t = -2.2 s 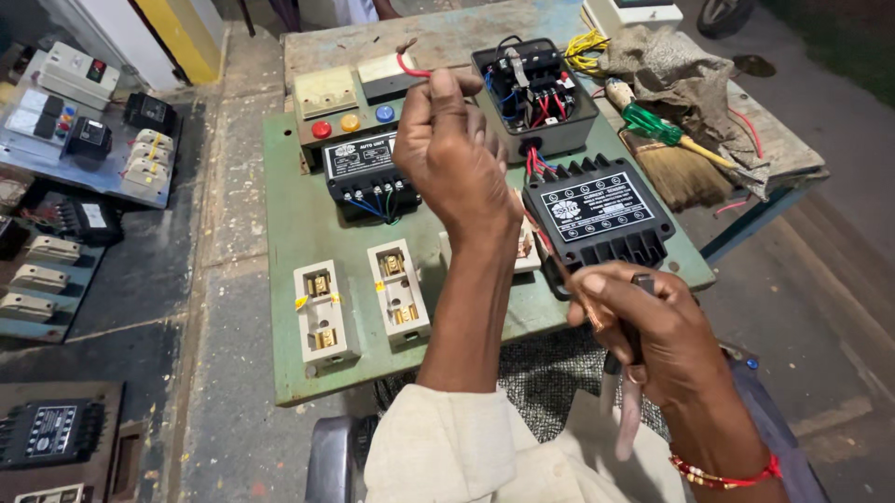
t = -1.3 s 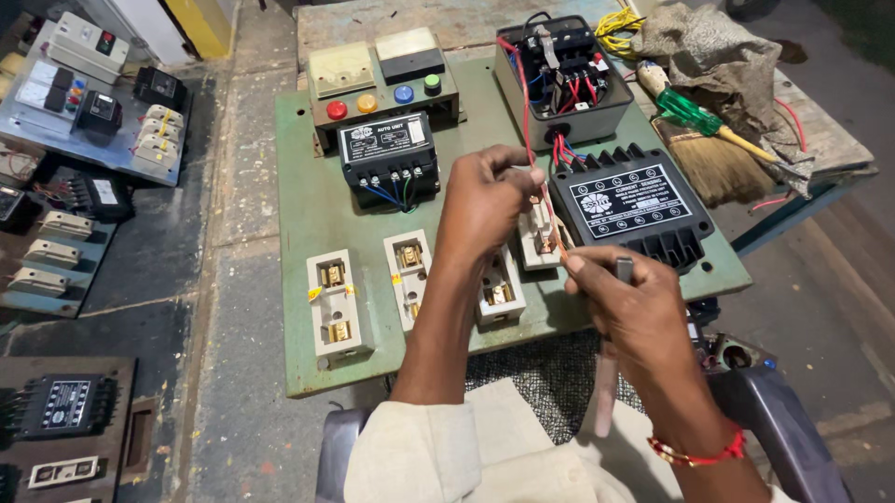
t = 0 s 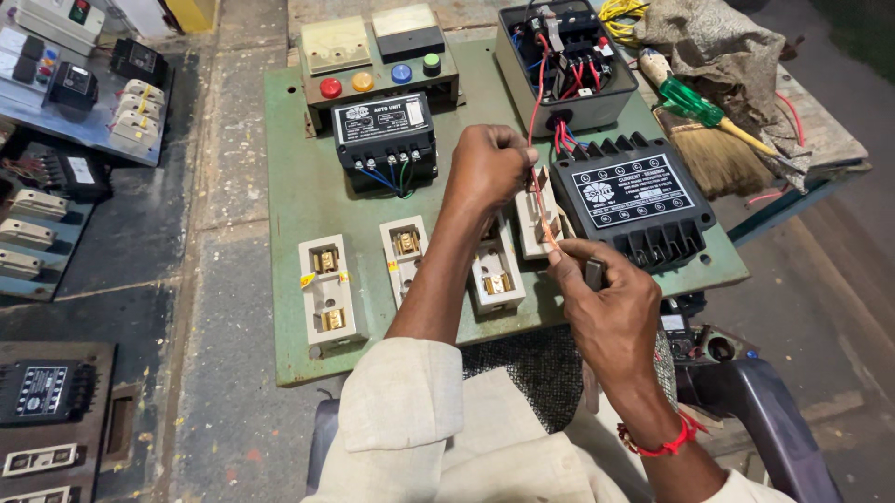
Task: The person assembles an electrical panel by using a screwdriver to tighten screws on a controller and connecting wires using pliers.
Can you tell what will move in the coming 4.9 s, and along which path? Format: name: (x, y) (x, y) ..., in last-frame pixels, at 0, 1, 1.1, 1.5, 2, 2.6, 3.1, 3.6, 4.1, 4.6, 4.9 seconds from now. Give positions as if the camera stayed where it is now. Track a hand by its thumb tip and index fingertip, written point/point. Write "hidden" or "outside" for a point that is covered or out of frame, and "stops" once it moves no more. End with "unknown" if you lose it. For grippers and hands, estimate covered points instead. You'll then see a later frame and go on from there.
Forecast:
pink-handled pliers: (594, 279) (772, 305) (766, 305) (784, 310) (745, 299) (737, 291) (667, 300) (661, 267) (686, 272) (693, 276) (675, 276)
red wire with stripped copper end: (534, 175) (535, 178) (534, 186) (528, 179) (533, 182) (533, 180) (537, 161) (705, 192) (660, 218) (650, 211) (619, 205)
left hand: (534, 152)/(528, 163) (533, 155)/(528, 165) (534, 157)/(530, 168) (528, 161)/(526, 168) (532, 155)/(531, 163) (533, 154)/(529, 162) (536, 140)/(540, 150) (642, 205)/(646, 196) (618, 228)/(629, 216) (554, 209)/(556, 215) (530, 174)/(534, 175)
right hand: (556, 255)/(557, 248) (804, 221)/(733, 242) (839, 246)/(751, 266) (787, 280)/(739, 281) (738, 312)/(700, 282) (706, 331)/(675, 301) (654, 356)/(638, 305) (645, 343)/(626, 304) (659, 335)/(648, 291) (670, 333)/(656, 288) (652, 323)/(643, 296)

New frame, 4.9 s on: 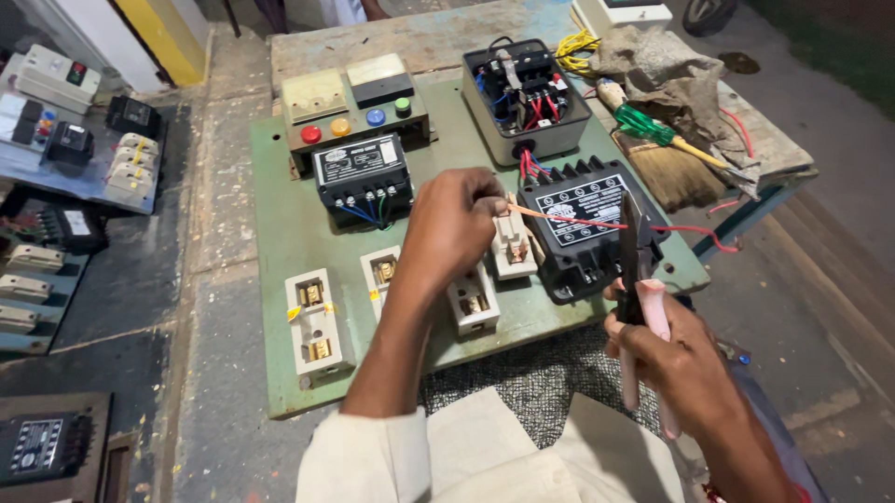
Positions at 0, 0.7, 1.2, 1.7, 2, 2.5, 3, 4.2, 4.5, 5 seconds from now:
pink-handled pliers: (638, 282) (536, 327) (550, 327) (604, 300) (602, 299) (600, 293) (600, 270) (562, 122) (653, 141) (638, 177)
red wire with stripped copper end: (576, 221) (520, 248) (528, 252) (584, 247) (581, 249) (574, 244) (567, 223) (419, 127) (468, 138) (539, 155)
red wire offcut: hidden hidden hidden hidden hidden hidden (647, 198) (470, 130) stops
left hand: (492, 198)/(497, 198) (487, 184)/(492, 181) (469, 194)/(486, 180) (561, 275)/(573, 245) (563, 261)/(577, 244) (553, 256)/(569, 243) (552, 232)/(559, 223) (412, 104)/(418, 110) (425, 101)/(428, 102) (477, 151)/(479, 148)
right hand: (620, 329)/(612, 304) (514, 358)/(512, 338) (525, 364)/(521, 343) (590, 353)/(586, 313) (593, 356)/(581, 324) (586, 343)/(590, 331) (582, 324)/(581, 290) (588, 142)/(579, 132) (662, 182)/(680, 174) (655, 169)/(650, 151)

